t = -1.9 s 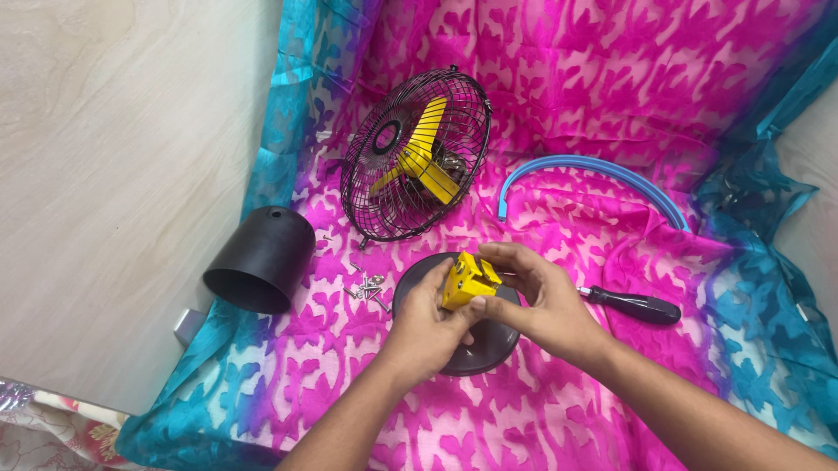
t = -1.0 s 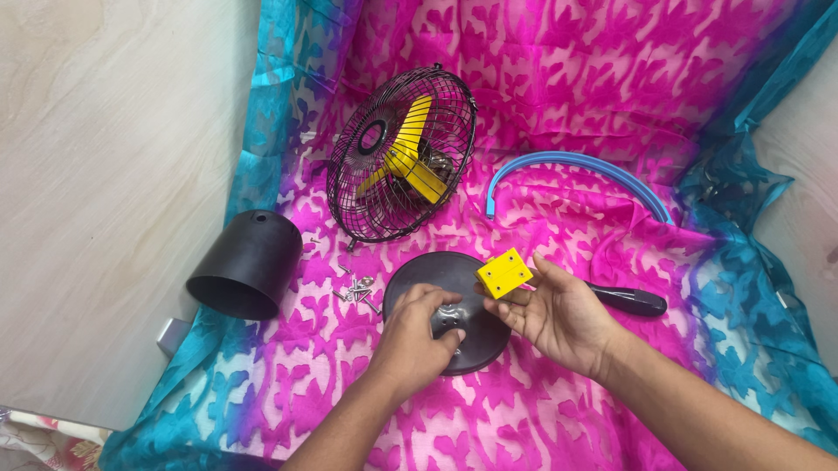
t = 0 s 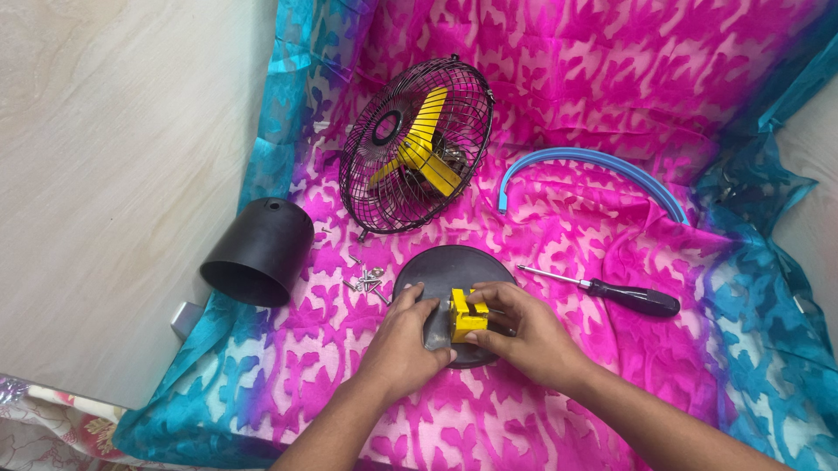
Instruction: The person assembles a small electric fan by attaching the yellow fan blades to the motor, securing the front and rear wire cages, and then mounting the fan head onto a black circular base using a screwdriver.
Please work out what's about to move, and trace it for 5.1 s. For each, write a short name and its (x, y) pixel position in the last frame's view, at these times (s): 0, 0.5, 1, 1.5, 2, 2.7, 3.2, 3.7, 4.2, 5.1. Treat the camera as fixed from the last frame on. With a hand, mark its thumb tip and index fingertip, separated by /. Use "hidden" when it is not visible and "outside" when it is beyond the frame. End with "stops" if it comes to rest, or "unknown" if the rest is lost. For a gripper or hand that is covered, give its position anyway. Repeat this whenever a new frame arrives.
yellow plastic mounting bracket: (467, 315) (465, 313) (467, 308) (486, 294) (490, 292) (491, 283) (499, 286) (485, 277) (455, 268) (439, 266)
black-handled screwdriver: (602, 289) (602, 289) (602, 289) (602, 289) (602, 289) (602, 289) (602, 289) (602, 289) (603, 289) (564, 308)
left hand: (451, 358)/(431, 298) (459, 356)/(425, 259) (476, 337)/(447, 282) (505, 331)/(473, 281) (512, 317)/(484, 271) (509, 310)/(478, 267) (503, 307)/(477, 264) (498, 287)/(467, 252) (428, 255)/(463, 259) (413, 251)/(425, 253)
right hand: (471, 336)/(470, 301) (519, 297)/(526, 300) (516, 308)/(519, 302) (503, 300)/(492, 277) (511, 290)/(499, 283) (511, 294)/(499, 278) (528, 278)/(506, 277) (512, 287)/(501, 283) (618, 308)/(622, 281) (591, 338)/(582, 333)

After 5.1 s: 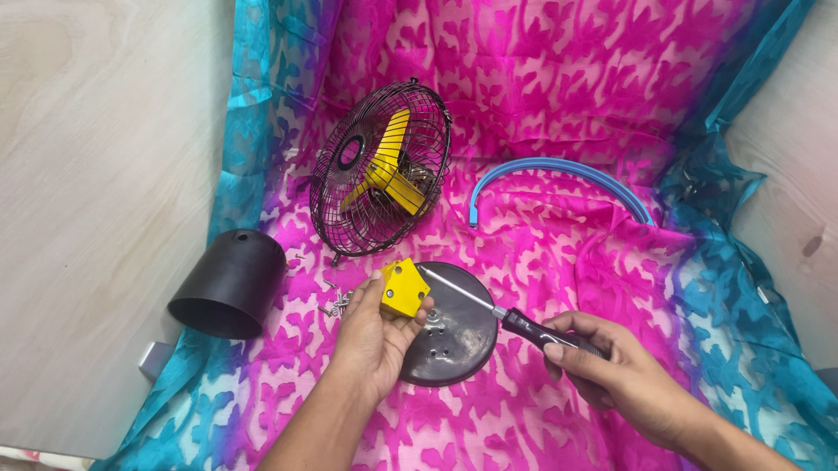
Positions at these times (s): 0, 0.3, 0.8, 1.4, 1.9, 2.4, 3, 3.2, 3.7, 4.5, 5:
yellow plastic mounting bracket: (405, 288) (403, 284) (393, 282) (389, 290) stops
black-handled screwdriver: (517, 323) (507, 324) (503, 320) (495, 314) (487, 295) (492, 313) (490, 314) (498, 310) (496, 308) (498, 317) (500, 317)
left hand: (377, 275)/(390, 275) (379, 272)/(386, 267) (381, 271)/(381, 260) (380, 278)/(375, 279) (372, 277)/(370, 275) (380, 275)/(372, 272) stops
right hand: (553, 349)/(546, 344) (536, 348)/(531, 344) (535, 344)/(521, 326) (528, 348)/(520, 323) (550, 290)/(529, 289) (527, 302)/(536, 336) (542, 344)/(530, 329) (540, 352)/(535, 310) (532, 348)/(535, 307) (534, 350)/(526, 317) (531, 353)/(531, 312)

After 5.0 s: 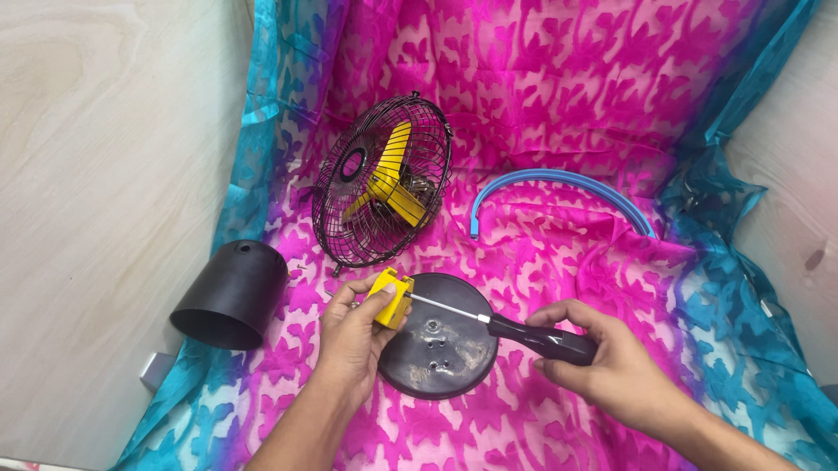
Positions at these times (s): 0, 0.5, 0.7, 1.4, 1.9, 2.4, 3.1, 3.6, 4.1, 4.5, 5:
left hand: (389, 289)/(380, 282) (392, 284)/(381, 270) (394, 280)/(378, 264) (398, 281)/(388, 273) (368, 274)/(388, 274) (376, 277)/(392, 272) (382, 282)/(389, 281) (364, 278)/(385, 278) (377, 284)/(391, 285) (382, 284)/(392, 282) (386, 277)/(395, 274)
right hand: (533, 363)/(533, 323) (535, 368)/(533, 329) (538, 361)/(523, 338) (541, 367)/(541, 324) (532, 360)/(524, 337) (526, 367)/(523, 336) (529, 338)/(518, 338) (525, 360)/(507, 331) (532, 369)/(511, 326) (534, 366)/(511, 336) (528, 362)/(519, 345)

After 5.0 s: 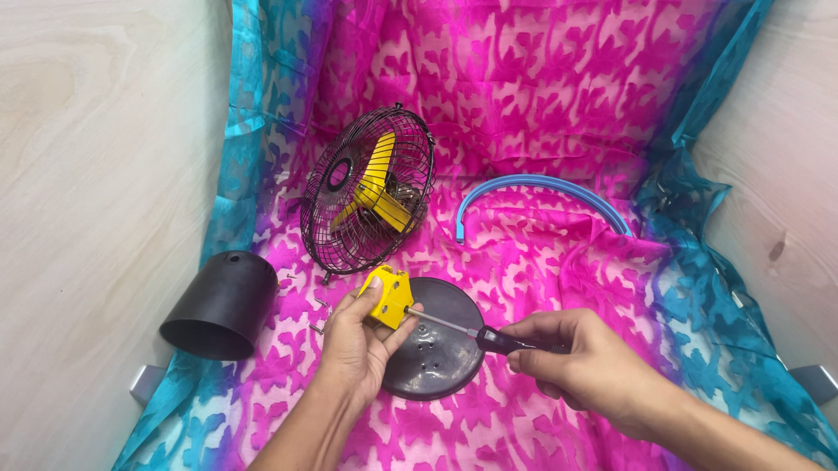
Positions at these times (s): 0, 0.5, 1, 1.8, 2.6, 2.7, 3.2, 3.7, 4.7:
yellow plastic mounting bracket: (388, 296) (386, 291) (387, 288) (371, 299) (386, 299) (382, 298) (368, 295) (376, 286) (385, 300)
black-handled screwdriver: (491, 339) (486, 337) (487, 322) (478, 321) (464, 328) (460, 320) (458, 321) (474, 329) (479, 329)
left hand: (374, 282)/(383, 279) (373, 276)/(383, 277) (370, 276)/(385, 271) (350, 277)/(371, 287) (363, 279)/(385, 288) (360, 280)/(381, 288) (365, 282)/(372, 283) (355, 279)/(376, 277) (370, 282)/(384, 289)
right hand: (513, 360)/(504, 345) (520, 370)/(497, 334) (522, 333)/(498, 318) (515, 349)/(475, 313) (490, 357)/(468, 320) (500, 337)/(478, 314) (505, 338)/(494, 319) (530, 372)/(516, 342) (534, 370)/(523, 345)

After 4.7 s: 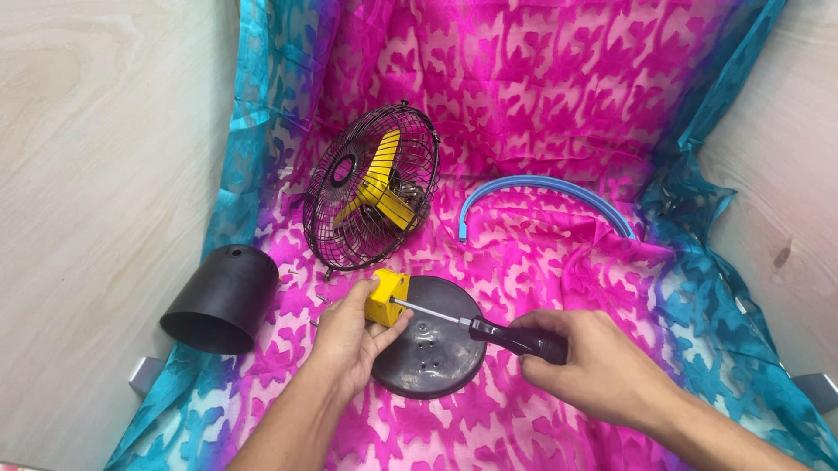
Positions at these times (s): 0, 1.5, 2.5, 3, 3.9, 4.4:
yellow plastic mounting bracket: (386, 297) (406, 275) (458, 297) (450, 298) (378, 297) (383, 300)
black-handled screwdriver: (481, 328) (519, 333) (513, 295) (497, 284) (476, 331) (475, 325)
left hand: (372, 280)/(386, 286) (421, 296)/(389, 270) (464, 328)/(448, 273) (440, 284)/(439, 260) (345, 263)/(377, 271) (349, 263)/(378, 277)
right hand: (536, 370)/(525, 345) (529, 374)/(539, 354) (493, 299)/(483, 308) (463, 323)/(466, 305) (521, 365)/(483, 327) (516, 358)/(488, 323)

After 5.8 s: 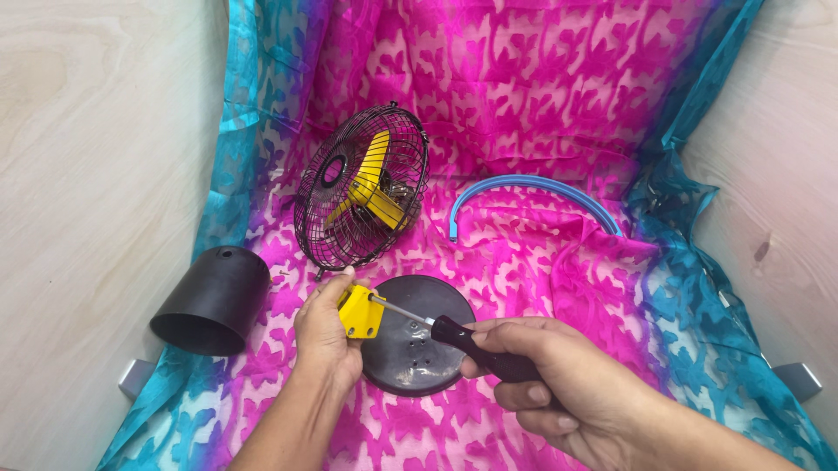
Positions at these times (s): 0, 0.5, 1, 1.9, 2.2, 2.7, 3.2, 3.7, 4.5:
yellow plastic mounting bracket: (361, 313) (358, 316) (359, 315) (360, 320) (361, 324) (368, 329) (360, 328) (402, 354) (403, 344)
black-handled screwdriver: (448, 331) (445, 337) (446, 339) (447, 334) (445, 337) (452, 334) (447, 356) (459, 313) (403, 280)
left hand: (348, 270)/(347, 277) (347, 273)/(348, 281) (355, 271)/(352, 280) (354, 278)/(355, 285) (355, 286)/(353, 294) (348, 300)/(371, 300) (356, 292)/(369, 297) (379, 321)/(396, 327) (413, 365)/(391, 327)
right hand: (485, 337)/(474, 355) (474, 349)/(456, 343) (473, 361)/(459, 348) (487, 372)/(453, 322) (490, 381)/(454, 333) (496, 373)/(471, 330) (490, 370)/(463, 364) (473, 301)/(474, 296) (394, 263)/(423, 267)

